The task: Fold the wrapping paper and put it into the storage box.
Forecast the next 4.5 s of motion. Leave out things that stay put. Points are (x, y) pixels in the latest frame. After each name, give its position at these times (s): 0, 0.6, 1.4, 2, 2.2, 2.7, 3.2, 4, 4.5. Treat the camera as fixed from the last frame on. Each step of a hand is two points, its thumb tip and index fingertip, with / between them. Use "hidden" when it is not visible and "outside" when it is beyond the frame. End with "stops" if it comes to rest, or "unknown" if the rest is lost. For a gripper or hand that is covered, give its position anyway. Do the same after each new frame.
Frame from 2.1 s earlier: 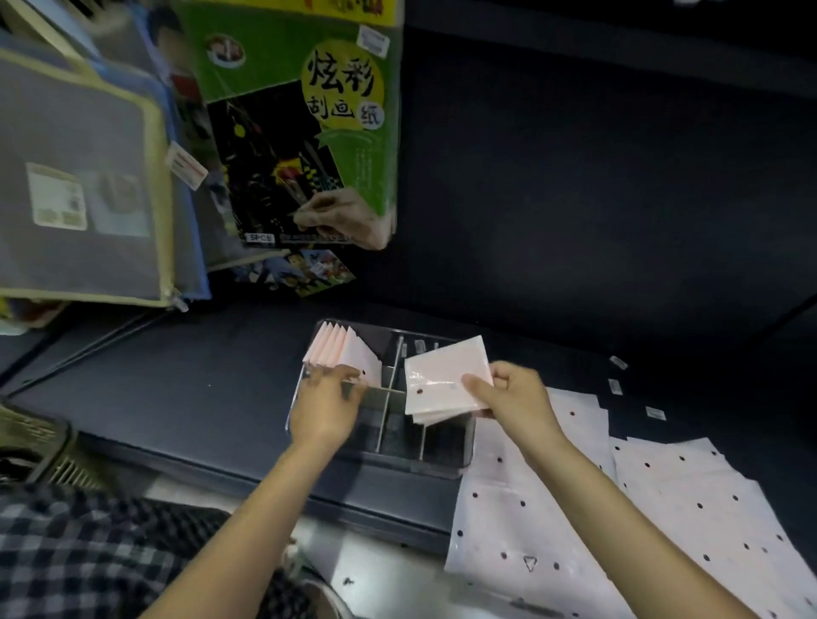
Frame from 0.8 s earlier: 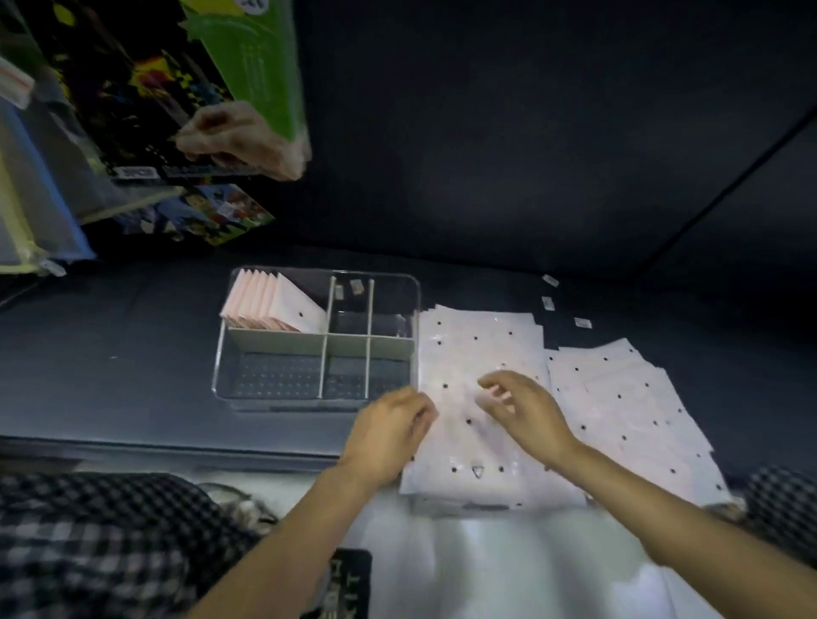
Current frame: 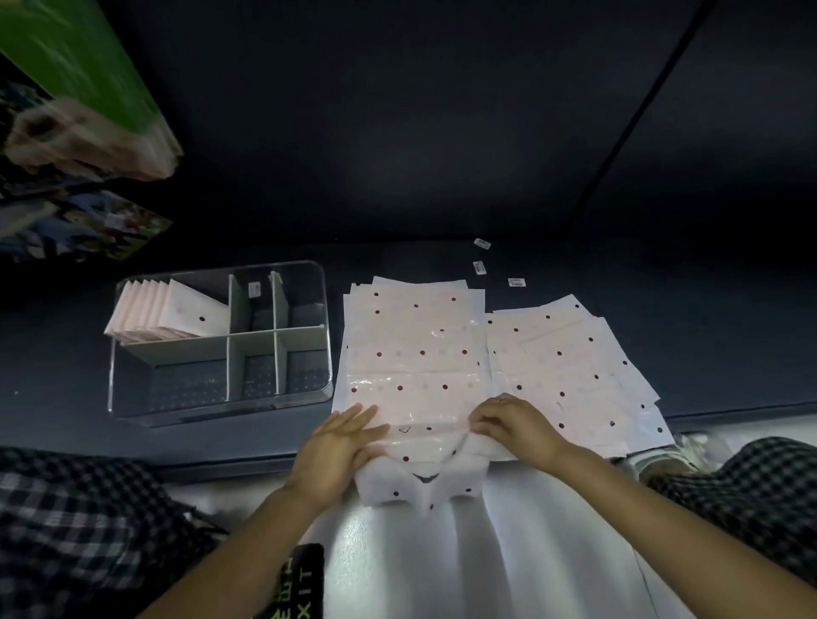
pink polka-dot wrapping bag: (415, 415) (422, 426) (419, 445) (439, 411) (424, 418) (424, 424) (420, 427) (408, 407) (412, 400)
left hand: (383, 441)/(391, 414) (382, 414)/(383, 421) (378, 449)/(375, 417) (404, 431)/(395, 389) (417, 475)/(419, 421) (387, 487)/(403, 444) (373, 452)/(376, 451) (356, 434)/(336, 397) (419, 458)/(403, 400)
right hand: (475, 422)/(472, 426) (480, 400)/(480, 410) (461, 404)/(465, 408) (482, 405)/(487, 384) (453, 427)/(452, 395) (473, 465)/(460, 450) (453, 449)/(452, 423) (457, 370)/(464, 376) (449, 364)/(461, 366)

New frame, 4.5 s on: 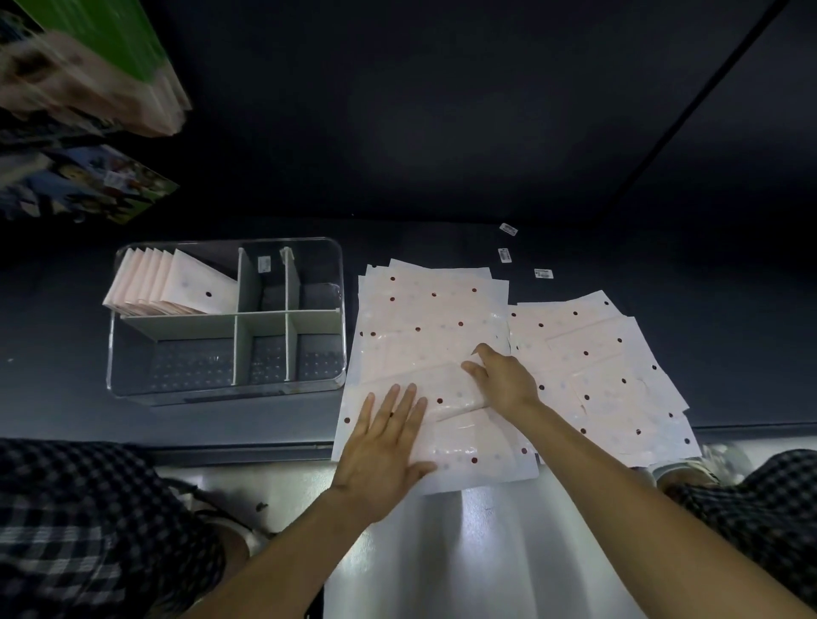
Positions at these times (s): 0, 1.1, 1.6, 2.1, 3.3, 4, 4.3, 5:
pink polka-dot wrapping bag: (428, 393) (437, 392) (423, 365) (422, 412) (259, 256) (216, 267) (209, 274) (225, 283)
left hand: (435, 457)/(420, 394) (436, 473)/(436, 414) (401, 373)/(399, 407) (405, 381)/(400, 357) (179, 278)/(177, 271) (169, 306)/(168, 288) (146, 305)/(116, 282) (387, 437)/(389, 403)
right hand: (468, 357)/(480, 360) (471, 385)/(490, 361) (493, 320)/(493, 319) (440, 398)/(435, 375) (257, 251)/(258, 241) (183, 286)/(215, 275) (173, 255)/(196, 283) (418, 408)/(421, 371)

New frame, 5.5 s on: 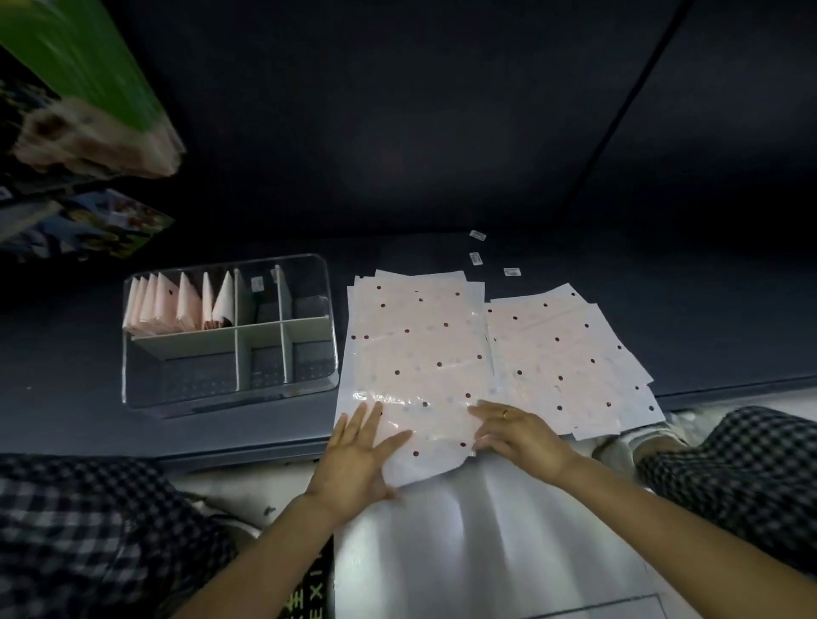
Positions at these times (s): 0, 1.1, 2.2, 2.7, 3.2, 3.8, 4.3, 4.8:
pink polka-dot wrapping bag: (419, 396) (423, 348) (416, 356) (414, 358) (412, 358) (428, 396) (425, 386) (441, 390)
left hand: (406, 490)/(410, 422) (419, 430)/(405, 395) (390, 423)/(387, 391) (386, 413)/(389, 392) (383, 404)/(391, 374) (378, 398)/(379, 402) (432, 444)/(420, 390) (429, 412)/(416, 385)
right hand: (482, 435)/(475, 436) (450, 310)/(445, 315) (458, 402)/(457, 400) (458, 391)/(460, 390) (454, 378)/(450, 388) (473, 409)/(469, 396) (473, 379)/(500, 382) (472, 364)/(488, 356)

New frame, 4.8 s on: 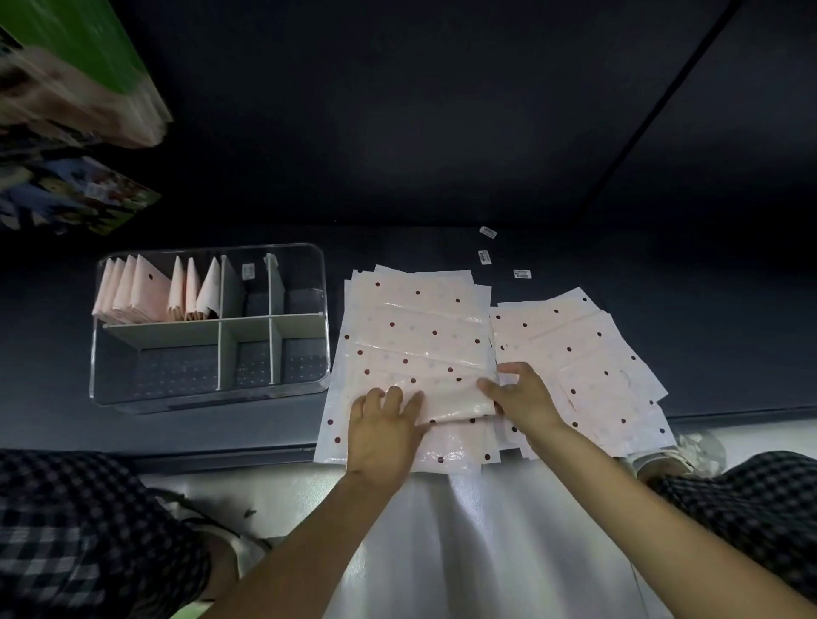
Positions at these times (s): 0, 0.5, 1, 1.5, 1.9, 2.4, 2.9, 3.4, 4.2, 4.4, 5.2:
pink polka-dot wrapping bag: (440, 402) (427, 389) (424, 404) (367, 372) (284, 275) (207, 270) (190, 271) (200, 288) stops
pink polka-dot wrapping bag: hidden hidden hidden hidden (406, 379) (406, 379) (406, 379) (406, 379) (420, 398) (419, 379) (411, 394)
left hand: (426, 423)/(414, 392) (409, 359)/(437, 377) (407, 385)/(414, 371) (350, 372)/(351, 365) (211, 299)/(211, 290) (167, 302)/(167, 287) (169, 299)/(171, 285) (345, 393)/(350, 386) (371, 428)/(358, 442) (354, 334)/(359, 322) (406, 458)/(402, 414)
right hand: (476, 375)/(493, 366) (447, 366)/(434, 362) (438, 389)/(434, 376) (387, 357)/(388, 356) (295, 278)/(298, 266) (208, 273)/(219, 263) (187, 283)/(196, 304) (407, 421)/(409, 387) (490, 419)/(495, 433) (479, 342)/(476, 353) (410, 409)/(403, 378)

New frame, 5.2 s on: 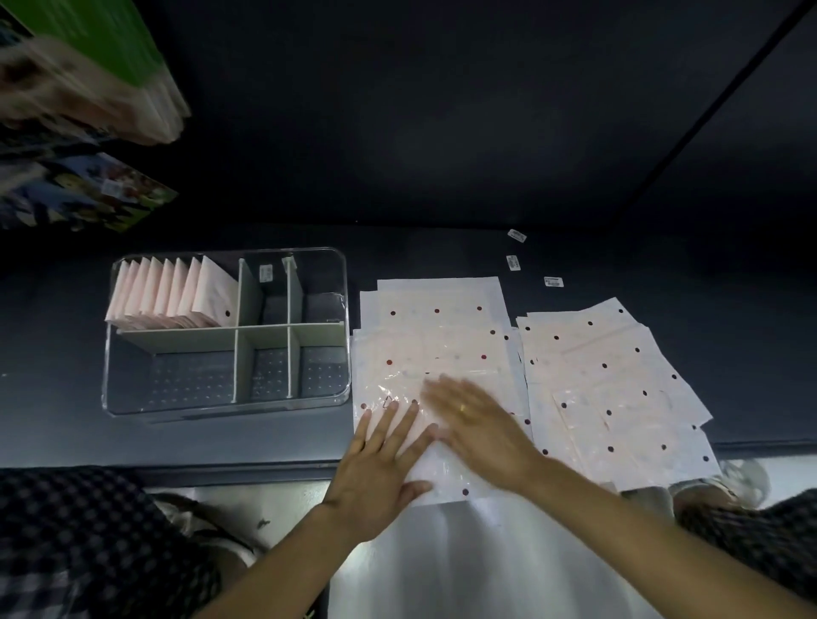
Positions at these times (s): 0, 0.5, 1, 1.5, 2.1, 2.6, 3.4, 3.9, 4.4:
pink polka-dot wrapping bag: (434, 408) (442, 403) (441, 400) (450, 445) (438, 410) (443, 414) (439, 404) (446, 403) (448, 404)
left hand: (429, 480)/(424, 430) (393, 491)/(393, 438) (398, 492)/(403, 429) (396, 386)/(394, 371) (395, 472)/(399, 450) (394, 448)/(404, 421) (446, 466)/(439, 407) (436, 456)/(429, 404) (419, 413)/(425, 418)
right hand: (434, 427)/(426, 393) (507, 418)/(504, 395) (481, 373)/(500, 358) (525, 471)/(498, 478) (488, 446)/(482, 428) (501, 432)/(488, 436) (453, 391)/(450, 359) (445, 393)/(456, 382) (450, 405)/(461, 376)

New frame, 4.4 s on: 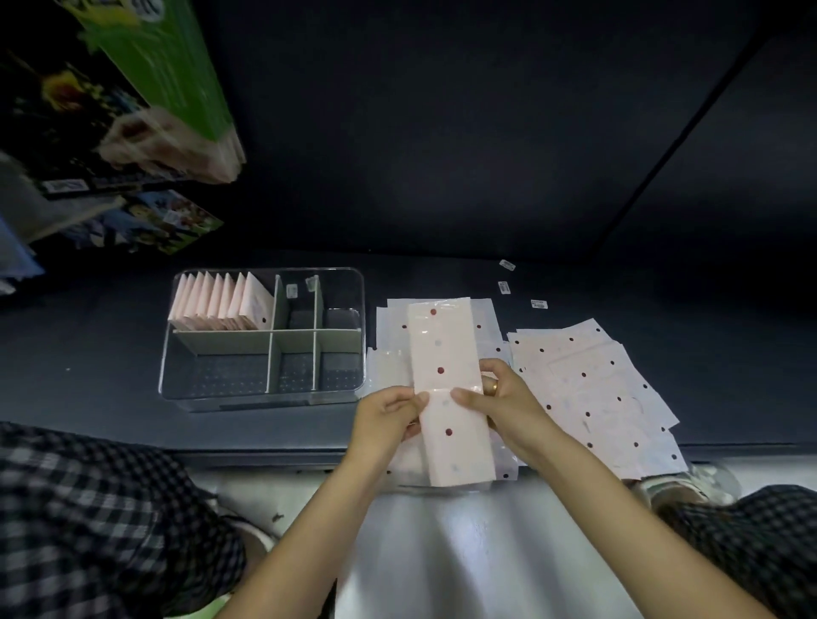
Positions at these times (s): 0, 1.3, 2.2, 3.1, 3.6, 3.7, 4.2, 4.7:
pink polka-dot wrapping bag: (448, 392) (426, 446) (299, 281) (266, 302) stops
pink polka-dot wrapping bag: hidden hidden (426, 404) (426, 404) (426, 404) (426, 404) (438, 417) (442, 456)
left hand: (424, 397)/(429, 400) (417, 398)/(422, 409) (249, 304)/(250, 302) (230, 305)/(233, 296) (238, 315)/(242, 305) (273, 318)/(280, 310) (384, 487)/(402, 432) (409, 480)/(406, 440)
right hand: (450, 390)/(459, 369) (443, 408)/(431, 388) (302, 277)/(303, 273) (247, 280)/(256, 309) (314, 301)/(310, 307) (384, 332)/(378, 334) (478, 491)/(485, 477) (491, 492)/(499, 497)

